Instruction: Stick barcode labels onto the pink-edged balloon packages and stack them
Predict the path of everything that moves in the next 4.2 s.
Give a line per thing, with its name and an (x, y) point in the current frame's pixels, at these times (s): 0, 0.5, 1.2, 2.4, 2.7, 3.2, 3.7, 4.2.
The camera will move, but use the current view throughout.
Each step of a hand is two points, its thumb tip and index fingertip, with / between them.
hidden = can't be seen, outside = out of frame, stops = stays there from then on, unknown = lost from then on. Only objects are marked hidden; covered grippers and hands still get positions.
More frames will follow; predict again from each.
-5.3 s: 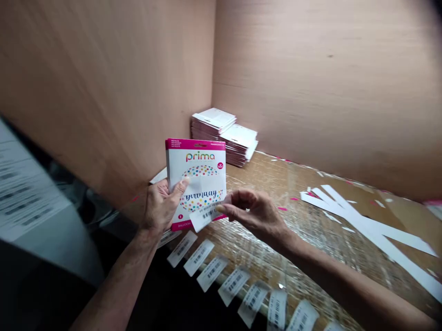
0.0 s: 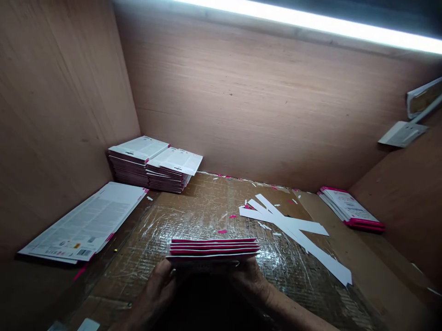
bundle of pink-edged balloon packages: (213, 256) (209, 249) (202, 239) (210, 241) (212, 242) (236, 243) (227, 241) (226, 247)
white paper strip: (301, 237) (294, 230) (283, 208) (213, 242) (215, 242) (222, 245) (219, 240) (215, 249)
right hand: (215, 274)/(212, 259) (272, 203)/(276, 206) (271, 191)/(267, 192) (240, 240)/(239, 244) (242, 239)/(237, 238) (247, 262)/(243, 245) (236, 249)/(229, 240) (232, 260)/(227, 245)

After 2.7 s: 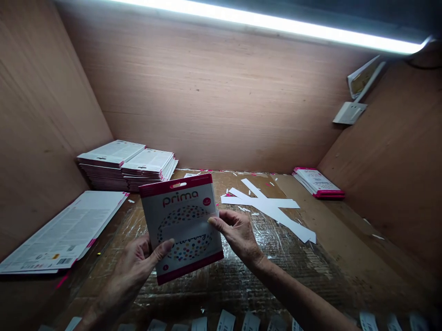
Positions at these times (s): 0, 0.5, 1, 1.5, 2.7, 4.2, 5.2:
bundle of pink-edged balloon packages: (183, 228) (191, 227) (188, 229) (186, 232) (137, 264) (158, 243) (269, 198)
white paper strip: (190, 229) (187, 232) (183, 229) (183, 237) (153, 257) (145, 246) (243, 201)
barcode label: hidden hidden hidden hidden hidden (179, 234) (243, 199)
left hand: (175, 239)/(176, 241) (165, 244)/(184, 245) (145, 236)/(175, 238) (169, 221)/(182, 223) (167, 246)/(175, 241) (176, 238)/(170, 240) (241, 204)/(231, 200)
right hand: (209, 220)/(208, 221) (209, 236)/(207, 224) (204, 230)/(202, 224) (200, 238)/(199, 228) (184, 250)/(180, 237) (185, 229)/(197, 233) (259, 216)/(257, 215)

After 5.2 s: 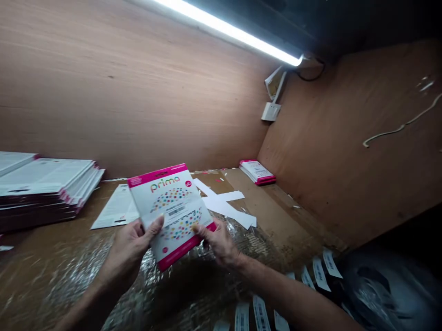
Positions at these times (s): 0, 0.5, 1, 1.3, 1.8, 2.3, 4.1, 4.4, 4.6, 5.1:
bundle of pink-edged balloon packages: (172, 214) (256, 170) (251, 172) (247, 174) stops
bundle of pink-edged balloon packages: hidden hidden hidden hidden outside outside hidden (57, 289) (62, 289) (42, 300)
white paper strip: (224, 206) (224, 206) (224, 206) (224, 206) (224, 206) (224, 206) (221, 201) (204, 193) (116, 250) (74, 279)
barcode label: (176, 211) (256, 169) hidden hidden hidden hidden hidden hidden hidden hidden
right hand: (195, 225)/(198, 222) (266, 172)/(266, 173) unknown

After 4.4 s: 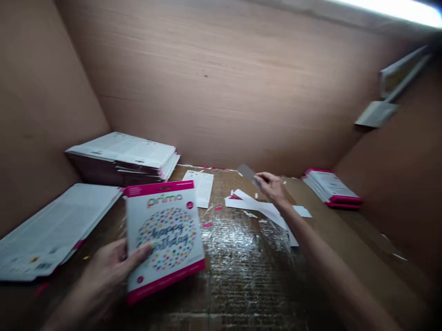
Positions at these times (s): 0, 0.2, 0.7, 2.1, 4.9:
bundle of pink-edged balloon packages: (164, 239) (169, 246) (158, 252) (199, 249) (284, 315)
white paper strip: (269, 195) (202, 225) (179, 238) (194, 244) (251, 275)
left hand: (159, 241)/(163, 245) (166, 246)/(169, 244) (157, 255)/(162, 249) (125, 247)/(175, 240) (248, 271)/(235, 266)
right hand: (257, 178)/(255, 178) (206, 219)/(211, 226) (190, 234)/(201, 217) (212, 246)/(207, 239) (305, 325)/(309, 311)

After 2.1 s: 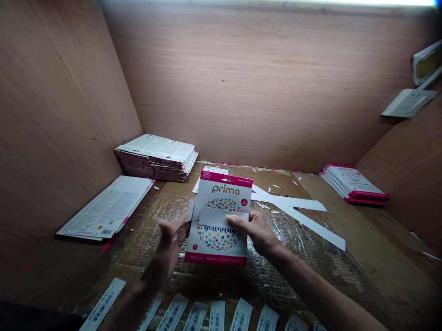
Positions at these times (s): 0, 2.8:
bundle of pink-edged balloon packages: (220, 219) (283, 254)
white paper strip: (215, 218) (262, 239)
left hand: (172, 209)/(201, 213) (258, 233)/(248, 235)
right hand: (229, 220)/(225, 217) (299, 265)/(306, 264)

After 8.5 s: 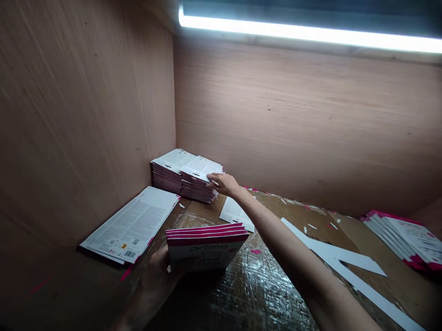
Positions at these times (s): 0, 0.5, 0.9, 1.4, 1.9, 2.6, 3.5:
bundle of pink-edged balloon packages: (206, 249) (204, 244) (252, 259) (284, 276) (264, 265) (262, 273) (260, 272)
single balloon package: (204, 167) (254, 204) stops
white paper strip: (342, 269) (342, 269) (342, 269) (342, 269) (341, 264) (328, 229) (341, 258)
left hand: (196, 256)/(190, 257) (198, 255)/(192, 250) (242, 261)/(237, 251) (274, 284)/(272, 275) (251, 276)/(249, 263) (261, 276)/(249, 267) (244, 289)/(244, 282)
right hand: (207, 185)/(208, 177) (248, 224)/(245, 224) (297, 248)/(280, 246) (290, 305)/(282, 282) (311, 238)/(309, 238) (328, 219)/(322, 217) (353, 258)/(341, 257)

